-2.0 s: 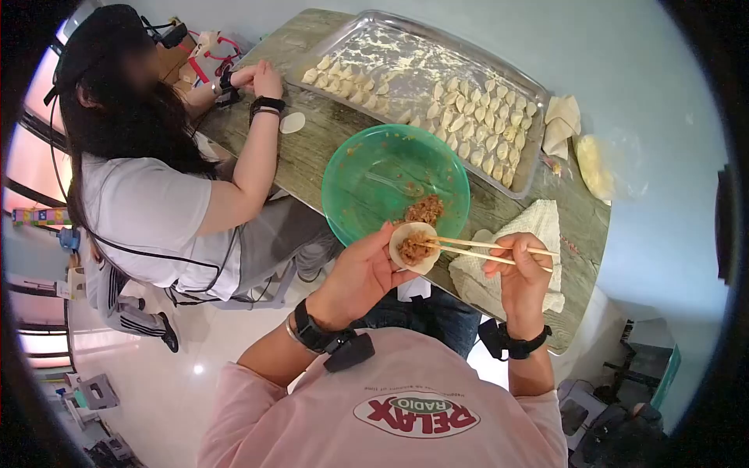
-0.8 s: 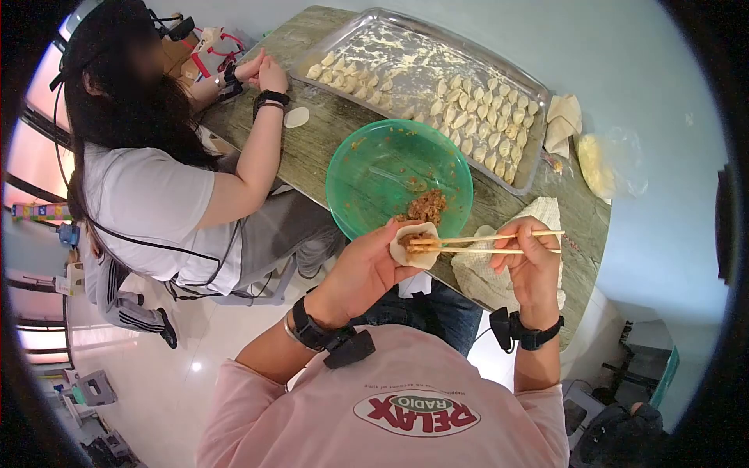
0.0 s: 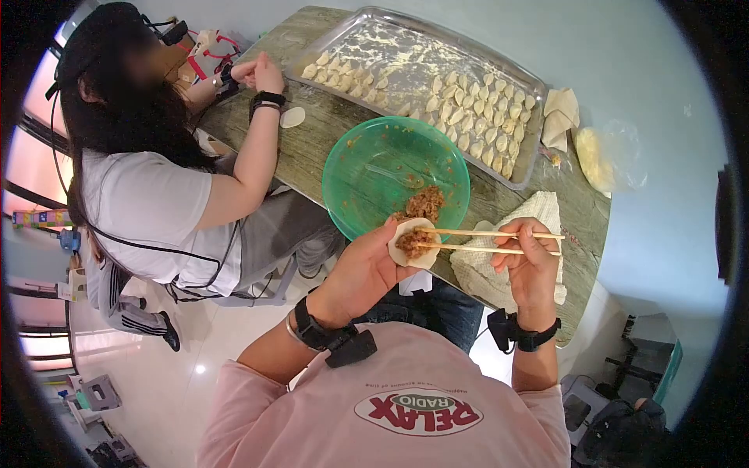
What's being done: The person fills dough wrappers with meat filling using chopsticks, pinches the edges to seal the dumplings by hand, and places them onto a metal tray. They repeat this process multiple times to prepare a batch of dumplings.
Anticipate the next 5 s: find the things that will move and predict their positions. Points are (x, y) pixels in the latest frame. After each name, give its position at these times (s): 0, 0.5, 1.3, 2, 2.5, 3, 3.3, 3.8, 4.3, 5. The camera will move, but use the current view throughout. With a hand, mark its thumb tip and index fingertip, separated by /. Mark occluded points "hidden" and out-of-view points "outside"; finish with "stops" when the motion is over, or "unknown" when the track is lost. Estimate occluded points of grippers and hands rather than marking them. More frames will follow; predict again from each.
pair of wooden chopsticks: (489, 241) (491, 239) (498, 215) (477, 238) (485, 244) (497, 240) (497, 238) (490, 237) (497, 228) (456, 204)
dumpling wrapper with meat filling: (414, 243) (412, 241) (404, 236) (409, 239) (413, 242) (412, 240) (411, 239) (398, 243) (396, 247) (379, 249)
left hand: (388, 215)/(425, 223) (386, 216)/(421, 222) (378, 215)/(411, 219) (386, 217)/(421, 220) (388, 217)/(424, 223) unknown
right hand: (528, 224)/(511, 231) (532, 225)/(517, 230) (529, 204)/(512, 205) (508, 219)/(492, 227) (512, 226)/(496, 232) (529, 224)/(512, 228) (531, 222)/(515, 226) (523, 217)/(503, 225) (535, 213)/(514, 218) (467, 190)/(454, 197)

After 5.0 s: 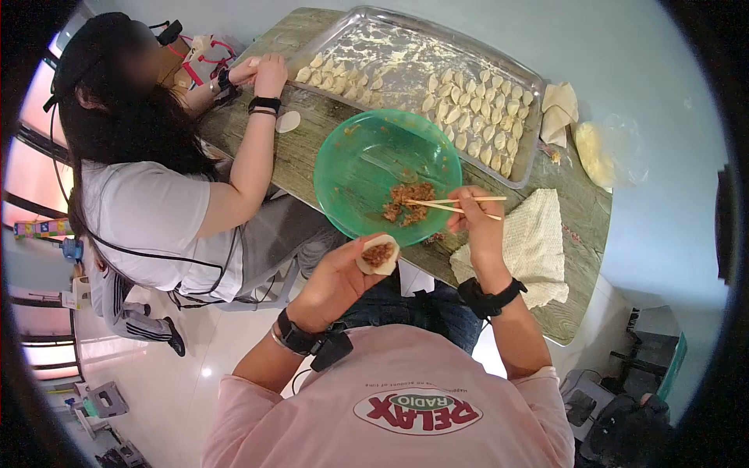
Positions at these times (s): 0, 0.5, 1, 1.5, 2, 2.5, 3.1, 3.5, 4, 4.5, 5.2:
pair of wooden chopsticks: (454, 205) (423, 195) stops
green plastic bowl: (387, 177) (359, 168) stops
dumpling wrapper with meat filling: (377, 254) (351, 258) (424, 252) (445, 251) (452, 261) (453, 264) (454, 263) (457, 259) (466, 263) (465, 265) (464, 270)
left hand: (358, 240)/(389, 238) (329, 246)/(359, 239) (427, 277)/(437, 234) (441, 255)/(450, 238) (454, 273)/(457, 249) (450, 270)/(455, 253) (452, 264)/(454, 251) (453, 272)/(454, 247) (445, 262)/(446, 254) (455, 262)/(454, 251) (451, 269)/(452, 258)
right hand: (465, 191)/(452, 198) (425, 225)/(439, 197) (440, 273)/(441, 263) (469, 264)/(479, 237) (473, 265)/(469, 252) (476, 266)/(472, 259) (467, 268)/(470, 262) (474, 262)/(471, 256) (482, 261)/(477, 255) (480, 265)/(477, 260) (469, 273)/(471, 262)

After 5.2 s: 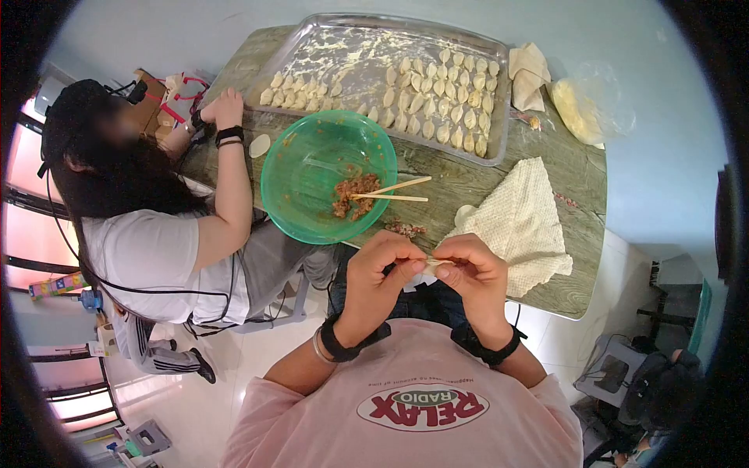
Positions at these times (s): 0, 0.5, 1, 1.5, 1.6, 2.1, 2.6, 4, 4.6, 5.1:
dumpling wrapper with meat filling: (433, 264) (425, 267) (427, 266) (421, 261) (407, 248) (432, 256) (424, 276) (452, 259) (379, 31) hidden
left hand: (421, 265)/(419, 254) (430, 280)/(427, 240) (412, 242)/(439, 230) (410, 244)/(432, 245) (392, 228)/(427, 229) (417, 231)/(440, 235) (412, 243)/(441, 252) (441, 284)/(445, 241) (383, 26)/(381, 37) (347, 108)/(334, 108)
right hand: (438, 268)/(439, 256) (441, 264)/(441, 258) (441, 259)/(433, 250) (452, 251)/(447, 242) (465, 239)/(457, 225) (446, 226)/(412, 233) (426, 245)/(408, 243) (510, 229)/(446, 203) (551, 256)/(523, 239) (538, 238)/(514, 224)

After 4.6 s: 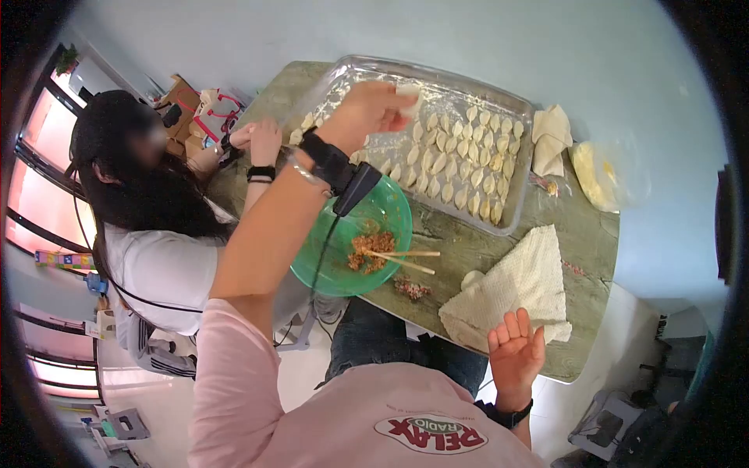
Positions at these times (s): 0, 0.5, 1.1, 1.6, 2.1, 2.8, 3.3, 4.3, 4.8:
green plastic bowl: (349, 234) (349, 234) (349, 234) (349, 234) (349, 234) (346, 236) (313, 233) (308, 227) (309, 226)
dumpling wrapper with meat filling: (408, 98) hidden hidden hidden (360, 159) stops
left hand: (412, 93)/(410, 103) (373, 158)/(360, 158) (361, 157)/(359, 156) (355, 157)/(359, 153) (358, 153)/(357, 138) (294, 273)/(295, 269) (269, 275)/(269, 272) stops
right hand: (546, 328)/(522, 311) (537, 309)/(516, 294) (533, 309)/(515, 295) (531, 307)/(514, 295) (535, 304)/(516, 293) (429, 170)/(425, 162) (398, 169)/(388, 163) (378, 165)/(378, 151) (381, 165)/(377, 154)

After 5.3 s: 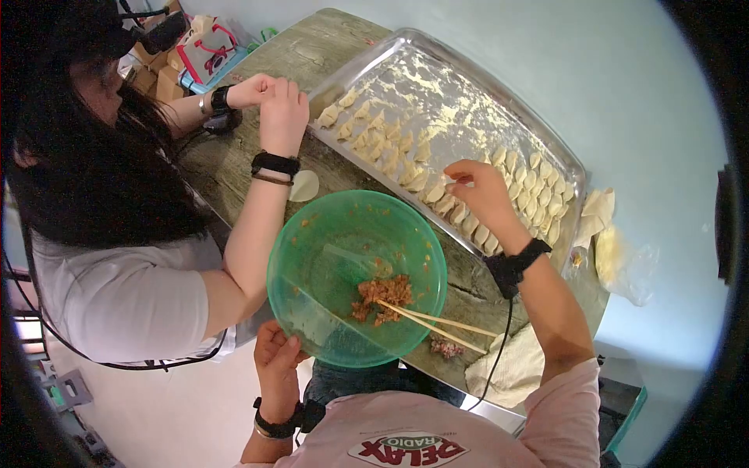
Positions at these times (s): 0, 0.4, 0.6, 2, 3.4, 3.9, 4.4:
pair of wooden chopsticks: (434, 323) (434, 323) (434, 323) (434, 323) (426, 303) (430, 313) (438, 329)
green plastic bowl: (357, 278) (370, 289) (394, 327) stops
round dough wrapper: (501, 342) (501, 342) (501, 342) (500, 356) (391, 391) stops
left hand: (294, 336)/(289, 324) (334, 367)/(343, 360) (432, 395)/(435, 380) (502, 362)/(505, 342) (397, 390)/(405, 371) (394, 394)/(401, 368) (398, 389)/(404, 364)
right hand: (448, 187)/(448, 172) (534, 292)/(537, 277) (511, 365)/(513, 353) (519, 387)/(524, 381) (442, 344)/(441, 331) (438, 355)/(437, 351) (440, 368)/(443, 362)

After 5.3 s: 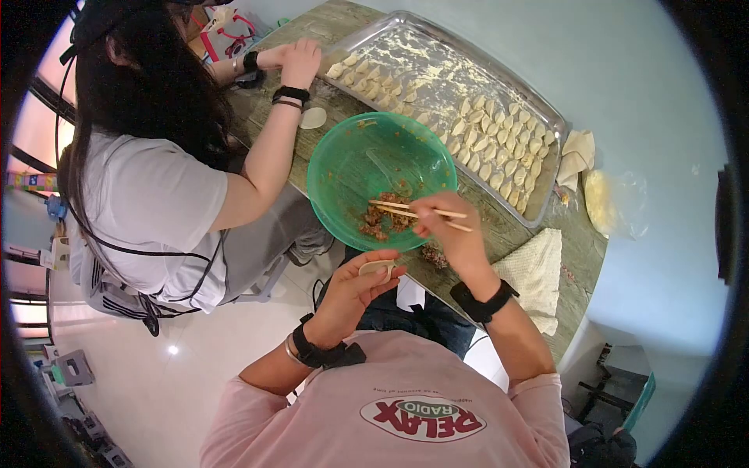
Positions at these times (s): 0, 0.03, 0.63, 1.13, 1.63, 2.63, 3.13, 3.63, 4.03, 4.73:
pair of wooden chopsticks: (419, 213) (418, 214) (430, 223) (439, 217) (444, 217) (475, 221) (480, 245) (482, 246) (457, 218) (451, 219)
round dough wrapper: (377, 269) (377, 269) (375, 267) (377, 267) (361, 256) (373, 227) (406, 244) (413, 250) (379, 255) (383, 265)
left hand: (383, 267)/(395, 252) (383, 267)/(394, 253) (381, 266)/(392, 252) (383, 265)/(395, 251) (369, 255)/(381, 237) (355, 212)/(377, 208) (386, 225)/(415, 223) (396, 238)/(424, 237) (358, 245)/(386, 239) (370, 256)/(393, 250)
right hand: (423, 209)/(417, 211) (417, 212)/(412, 212) (429, 211)/(425, 218) (440, 202)/(435, 209) (447, 203)/(441, 207) (507, 215)/(491, 217) (520, 235)/(503, 240) (524, 231)/(507, 237) (471, 203)/(462, 207) (457, 207)/(451, 214)

